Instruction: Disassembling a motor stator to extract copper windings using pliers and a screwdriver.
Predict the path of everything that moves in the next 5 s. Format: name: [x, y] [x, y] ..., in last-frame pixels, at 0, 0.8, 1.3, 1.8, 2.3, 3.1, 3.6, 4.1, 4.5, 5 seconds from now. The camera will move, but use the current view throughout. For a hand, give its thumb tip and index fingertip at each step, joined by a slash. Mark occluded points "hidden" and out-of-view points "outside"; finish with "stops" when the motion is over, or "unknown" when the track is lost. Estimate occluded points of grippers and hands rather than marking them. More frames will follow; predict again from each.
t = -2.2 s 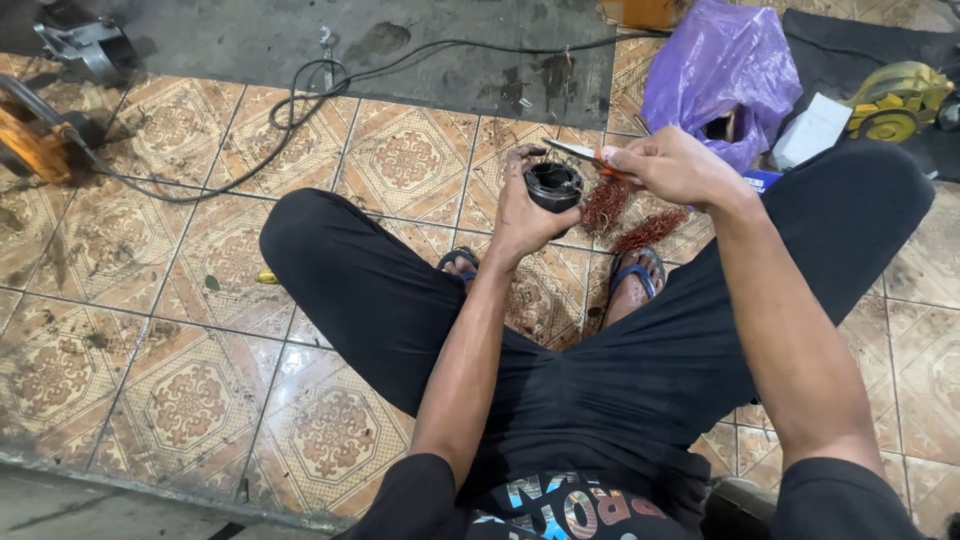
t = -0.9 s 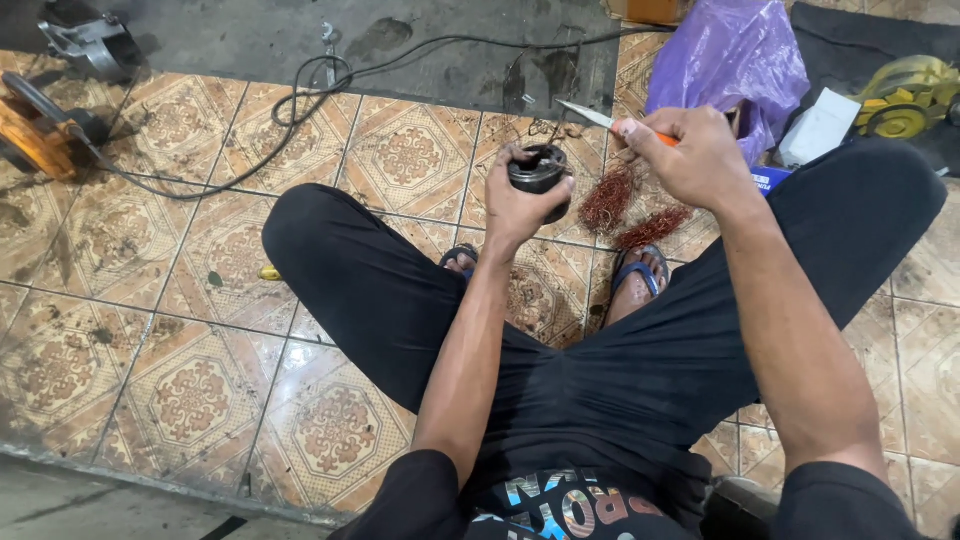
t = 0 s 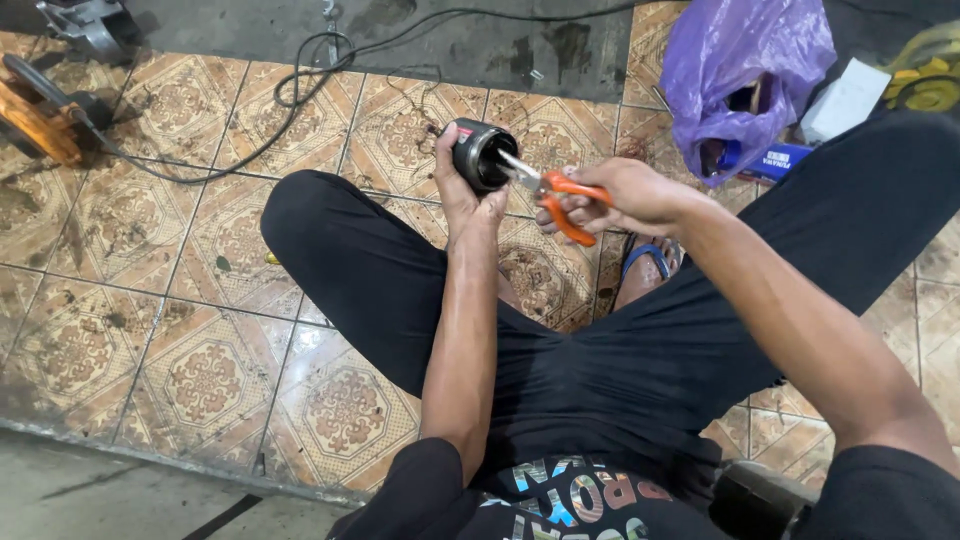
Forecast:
black cylindrical motor stator: [480, 153] [500, 153] [496, 155] [493, 154] [494, 157] [490, 160] [478, 159] [482, 160] [514, 159] [520, 166]
orange-handled long-nose pliers: [550, 185] [532, 180] [533, 190] [525, 190] [535, 192] [525, 211] [555, 196] [550, 202] [553, 189] [591, 204]
left hand: [459, 125]/[474, 128] [484, 126]/[506, 120] [476, 129]/[493, 121] [468, 126]/[485, 120] [471, 128]/[492, 119] [464, 127]/[477, 136] [445, 130]/[465, 132] [451, 127]/[471, 131] [498, 125]/[517, 125] [515, 134]/[519, 145]
right hand: [569, 174]/[563, 199] [558, 168]/[534, 179] [544, 196]/[548, 229] [528, 199]/[542, 234] [554, 189]/[550, 211] [523, 216]/[532, 242] [556, 199]/[569, 223] [549, 207]/[556, 206] [560, 190]/[569, 219] [600, 210]/[628, 238]

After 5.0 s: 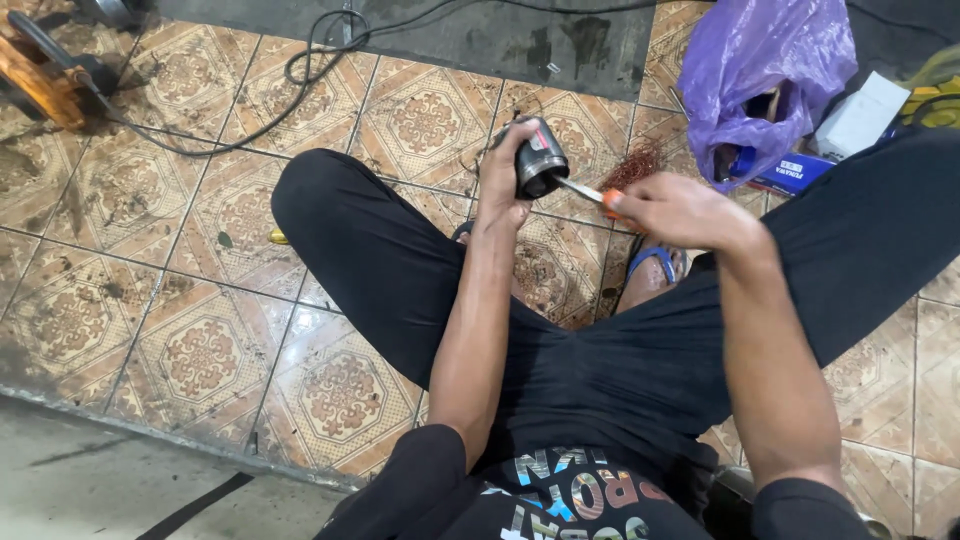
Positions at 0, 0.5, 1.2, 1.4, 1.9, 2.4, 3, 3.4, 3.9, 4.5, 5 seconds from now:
black cylindrical motor stator: [538, 158] [583, 189] [590, 192] [590, 192] [594, 184] [597, 179] [585, 181] [592, 183] [586, 184] [585, 184] [591, 179]
orange-handled long-nose pliers: [609, 201] [644, 170] [633, 180] [635, 181] [662, 148] [660, 122] [651, 173] [645, 133] [635, 173] [642, 171] [657, 119]
left hand: [536, 124]/[538, 137] [625, 198]/[588, 131] [622, 213]/[602, 138] [622, 212]/[602, 136] [628, 199]/[602, 118] [631, 211]/[615, 143] [615, 199]/[591, 122] [622, 202]/[600, 119] [621, 205]/[591, 121] [612, 199]/[584, 110] [617, 198]/[592, 108]
right hand: [618, 207]/[645, 237] [650, 178]/[658, 187] [632, 196]/[650, 202] [638, 194]/[661, 205] [678, 150]/[680, 191] [665, 128]/[666, 163] [662, 182]/[662, 204] [657, 142]/[657, 171] [642, 179]/[645, 187] [652, 180]/[655, 202] [668, 119]/[647, 132]

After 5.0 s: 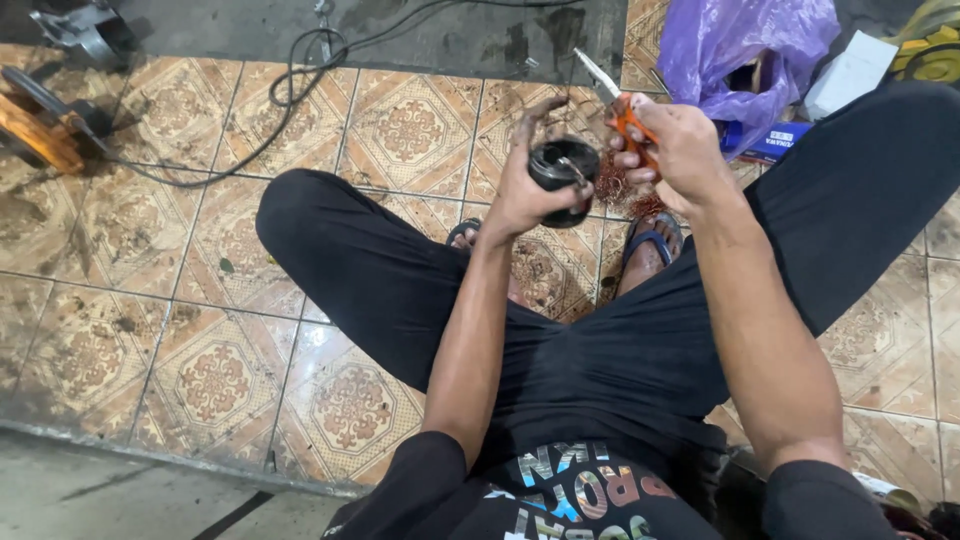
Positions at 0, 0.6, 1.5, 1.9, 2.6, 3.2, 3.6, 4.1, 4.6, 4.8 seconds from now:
black cylindrical motor stator: [564, 174] [557, 177] [539, 146] [530, 146] [525, 153] [526, 156] [538, 158] [515, 142] stops
orange-handled long-nose pliers: [622, 108] [614, 145] [601, 133] [590, 139] [574, 153] [601, 144] [586, 145] [592, 142] [579, 153] [578, 152]
left hand: [591, 190]/[557, 104] [580, 191]/[543, 109] [570, 167]/[528, 102] [563, 163]/[523, 102] [555, 166]/[520, 99] [554, 168]/[516, 123] [578, 179]/[536, 128] [552, 158]/[500, 122] [552, 154]/[507, 136] [550, 156]/[504, 133]
right hand: [633, 106]/[614, 121] [615, 141]/[624, 152] [613, 119]/[619, 157] [603, 135]/[611, 177] [585, 150]/[615, 179] [609, 142]/[618, 170] [590, 150]/[611, 169] [609, 144]/[612, 179] [591, 155]/[606, 184] [589, 155]/[604, 184]

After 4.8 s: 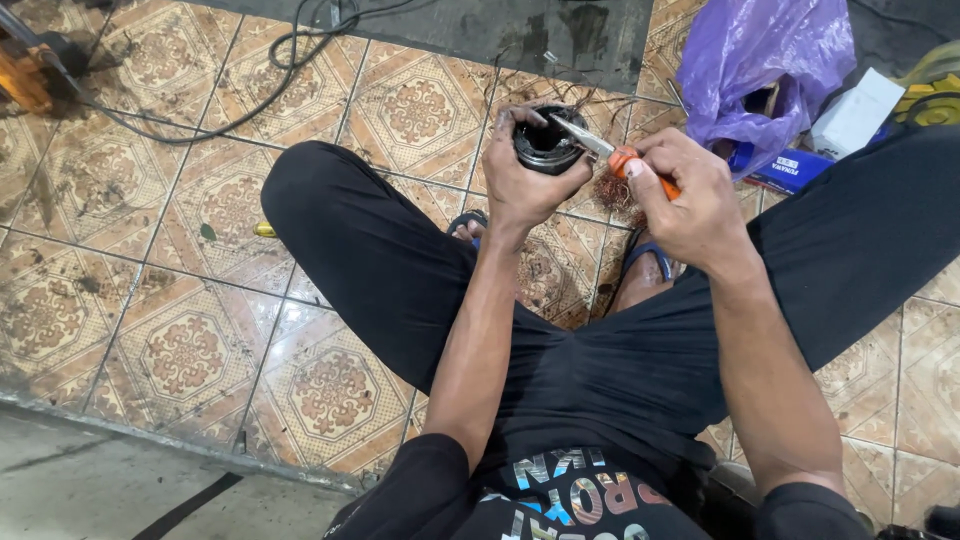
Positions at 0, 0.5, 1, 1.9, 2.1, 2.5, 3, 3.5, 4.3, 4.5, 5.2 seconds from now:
black cylindrical motor stator: [549, 141] [481, 139] [496, 149] [512, 151] [516, 151] [525, 152] [503, 148] [480, 144] [481, 137] stops
orange-handled long-nose pliers: [621, 159] [606, 193] [556, 211] [561, 187] [558, 183] [553, 186] [538, 192] [550, 208] [548, 209] stops
left hand: [590, 159]/[543, 128] [446, 114]/[472, 102] [464, 117]/[489, 99] [487, 118]/[506, 114] [493, 117]/[523, 115] [507, 117]/[532, 117] [477, 111]/[496, 115] [446, 113]/[465, 119] [449, 107]/[478, 98] [449, 106]/[479, 96] [452, 111]/[479, 106]
right hand: [633, 163]/[642, 195] [625, 190]/[629, 221] [580, 199]/[605, 239] [588, 180]/[593, 209] [587, 174]/[586, 202] [576, 179]/[547, 190] [545, 206]/[544, 225] [557, 211]/[545, 222] [566, 196]/[580, 222] [565, 200]/[574, 222] [545, 228]/[548, 250]

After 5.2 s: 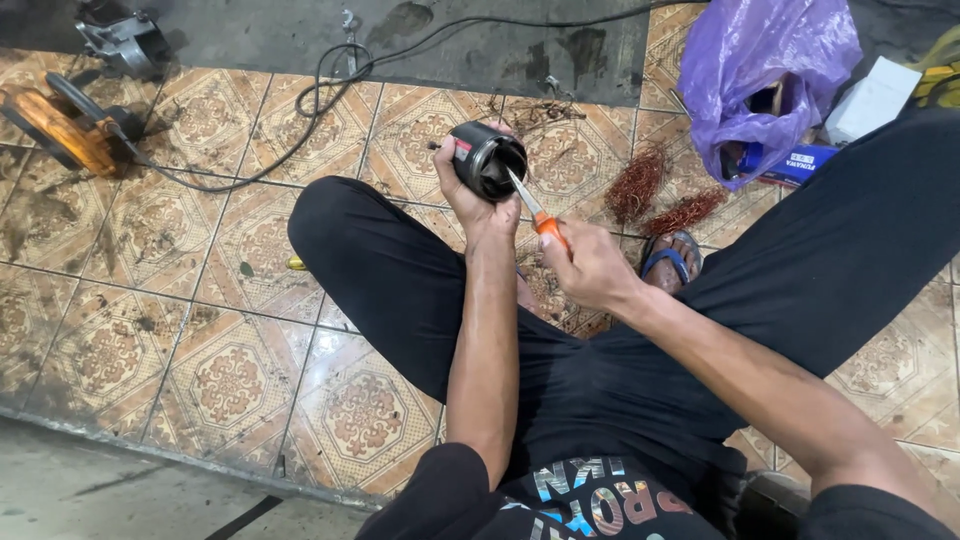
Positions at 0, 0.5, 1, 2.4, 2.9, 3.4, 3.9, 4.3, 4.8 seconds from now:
black cylindrical motor stator: [487, 160] [483, 161] [482, 161] [479, 164] [492, 169] [527, 166] [546, 170] [521, 169] [553, 167]
orange-handled long-nose pliers: [545, 225] [536, 230] [564, 225] [551, 234] [570, 211] [565, 200] [565, 203] [630, 226] [604, 178]
left hand: [453, 139]/[479, 132] [450, 142]/[464, 137] [446, 142]/[472, 126] [443, 145]/[471, 140] [458, 142]/[486, 146] [501, 130]/[524, 133] [530, 143]/[541, 147] [547, 156]/[484, 135] [597, 183]/[499, 134]
right hand: [547, 239]/[553, 260] [533, 246]/[550, 260] [586, 237]/[584, 250] [561, 239]/[576, 271] [573, 239]/[592, 240] [578, 205]/[584, 234] [568, 203]/[567, 235] [632, 223]/[664, 257] [602, 185]/[619, 190]

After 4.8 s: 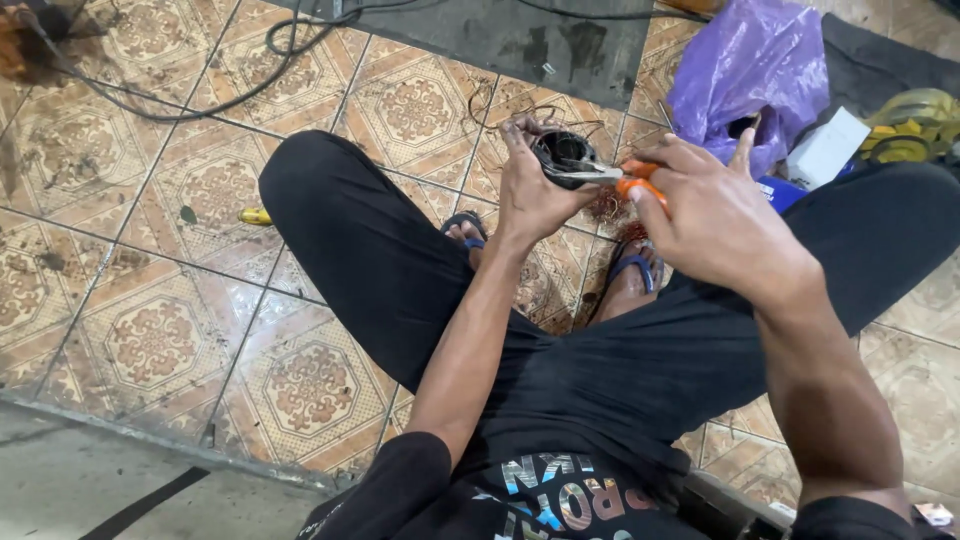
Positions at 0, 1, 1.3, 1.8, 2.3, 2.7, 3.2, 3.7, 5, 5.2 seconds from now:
black cylindrical motor stator: [567, 159] [604, 181] [577, 162] [578, 168] [589, 175] [581, 161] [597, 177] [573, 168] [581, 162] [584, 164]
orange-handled long-nose pliers: [630, 180] [732, 83] [700, 141] [650, 183] [637, 191] [700, 142] [786, 101] [634, 175] [648, 159] [649, 163]
left hand: [611, 183]/[515, 115] [635, 212]/[595, 144] [615, 182]/[557, 130] [611, 199]/[562, 134] [613, 198]/[580, 141] [621, 191]/[567, 128] [625, 200]/[585, 145] [609, 185]/[545, 142] [615, 185]/[571, 142] [617, 182]/[571, 144]
right hand: [632, 187]/[639, 194] [757, 88]/[748, 135] [716, 135]/[719, 190] [653, 182]/[671, 213] [644, 195]/[656, 214] [700, 171]/[693, 150] [816, 98]/[768, 101] [642, 183]/[642, 220] [663, 157]/[660, 189] [664, 163]/[663, 192]

